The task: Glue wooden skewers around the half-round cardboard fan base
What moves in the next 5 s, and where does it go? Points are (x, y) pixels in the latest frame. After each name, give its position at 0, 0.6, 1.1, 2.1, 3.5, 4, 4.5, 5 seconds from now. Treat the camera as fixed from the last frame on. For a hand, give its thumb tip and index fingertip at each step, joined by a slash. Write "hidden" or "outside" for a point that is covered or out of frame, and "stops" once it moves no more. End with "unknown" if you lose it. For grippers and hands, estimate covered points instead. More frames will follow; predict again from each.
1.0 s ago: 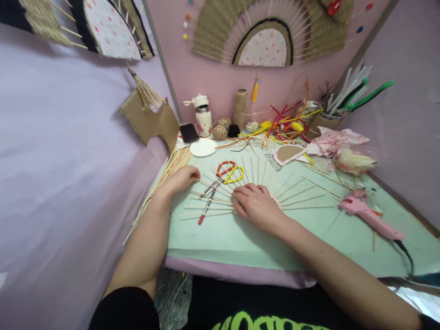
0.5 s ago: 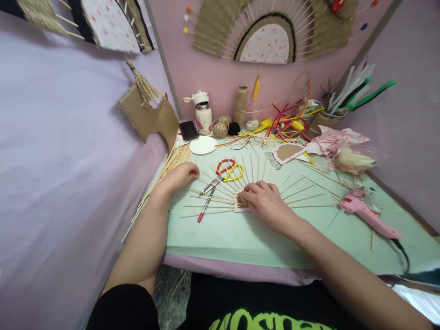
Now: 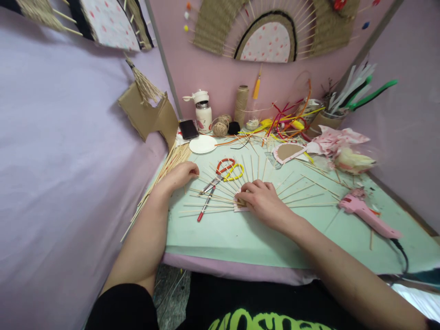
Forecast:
right hand: (243, 199)/(236, 202) (242, 201)/(239, 206) (242, 202)/(239, 205) (241, 200)/(239, 203) (249, 194)/(242, 193) (249, 199)/(241, 201) stops

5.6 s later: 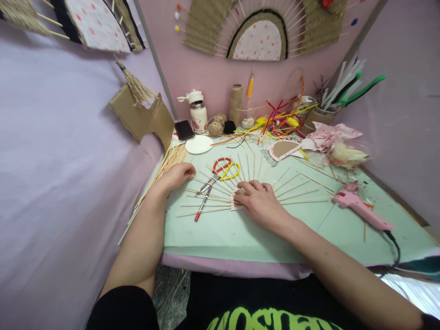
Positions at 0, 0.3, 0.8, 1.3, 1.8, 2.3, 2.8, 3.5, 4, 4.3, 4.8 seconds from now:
left hand: (192, 176)/(195, 175) (192, 176)/(195, 176) (193, 176)/(195, 176) (193, 176)/(194, 175) (193, 176)/(195, 175) (192, 176)/(194, 175) (188, 171)/(191, 172) (166, 159)/(170, 156) (159, 160)/(163, 157) (156, 161)/(159, 160) (126, 219)/(129, 221)

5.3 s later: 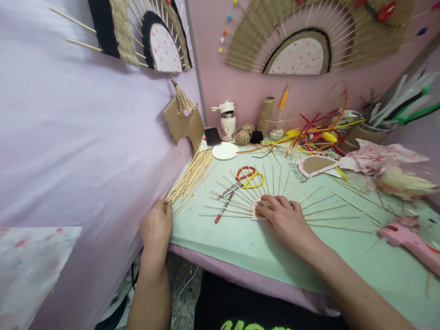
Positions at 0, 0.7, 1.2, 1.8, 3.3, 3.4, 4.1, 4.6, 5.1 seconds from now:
wooden skewer: hidden hidden hidden hidden (169, 194) (167, 195) (280, 204) (300, 210) (312, 207)
left hand: (169, 205)/(168, 204) (171, 202)/(170, 207) (175, 192)/(177, 195) (174, 194)/(175, 196) (142, 223)/(148, 220) (140, 222)/(146, 219) (223, 220)/(228, 212) (250, 218)/(252, 219) (261, 203)/(256, 208)
right hand: (268, 213)/(256, 212) (268, 215)/(256, 212) (268, 214)/(255, 212) (270, 215)/(256, 213) (267, 210)/(257, 205) (269, 208)/(258, 202) (292, 197)/(279, 204) (288, 208)/(275, 208) (310, 203)/(296, 204)

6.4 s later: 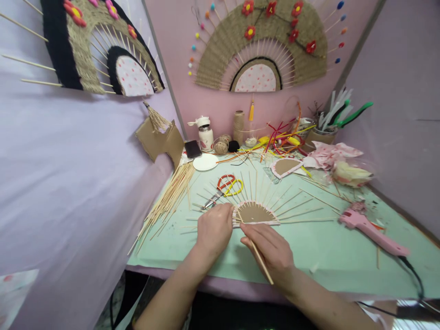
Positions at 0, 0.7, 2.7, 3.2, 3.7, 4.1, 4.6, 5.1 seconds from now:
wooden skewer: (255, 247) hidden hidden hidden (250, 147) (223, 148) (190, 146) (191, 146)
brown cardboard scrap with arch cutout: (160, 141) (160, 141) (160, 141) (160, 141) (160, 141) (160, 141) (150, 148) (157, 141)
left hand: (229, 208)/(231, 215) (210, 225)/(219, 234) (199, 166)/(199, 165) unknown

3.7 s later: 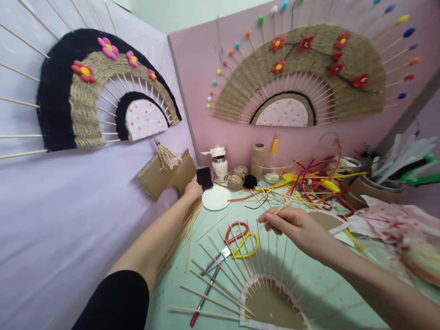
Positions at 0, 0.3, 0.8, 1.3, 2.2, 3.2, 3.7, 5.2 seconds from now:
wooden skewer: (275, 215) (237, 198) (202, 179) (203, 179) (204, 180) outside outside hidden
brown cardboard scrap with arch cutout: (167, 177) (167, 177) (156, 186) (166, 176) (171, 176) (187, 173) hidden (179, 198)
left hand: (202, 185)/(197, 183) (201, 186)/(197, 183) (191, 184)/(193, 184) (196, 188)/(198, 188) (195, 190)/(197, 186) (193, 185)/(190, 174) unknown
right hand: (262, 213)/(266, 231) (230, 200)/(229, 208) (201, 173)/(201, 173) unknown

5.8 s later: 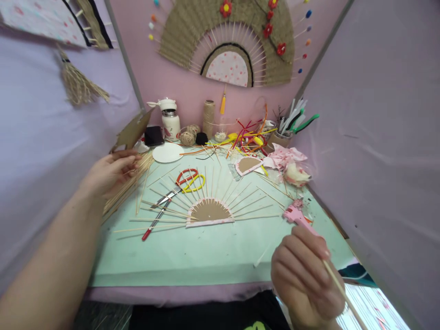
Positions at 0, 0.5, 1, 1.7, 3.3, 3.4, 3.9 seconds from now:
wooden skewer: (342, 293) (339, 169) (322, 164) (331, 172) stops
brown cardboard scrap with arch cutout: (132, 134) (140, 141) (142, 137) (134, 136) (92, 110) (90, 108) (111, 115)
left hand: (137, 157)/(136, 153) (141, 162)/(144, 156) (139, 162)/(142, 157) (140, 160)/(137, 153) (88, 114)/(115, 130) (89, 114)/(116, 128) (113, 126)/(125, 134)
right hand: (312, 238)/(308, 269) (342, 166)/(330, 172) (313, 162)/(313, 164) (220, 282)/(220, 298) (197, 273)/(199, 283) stops

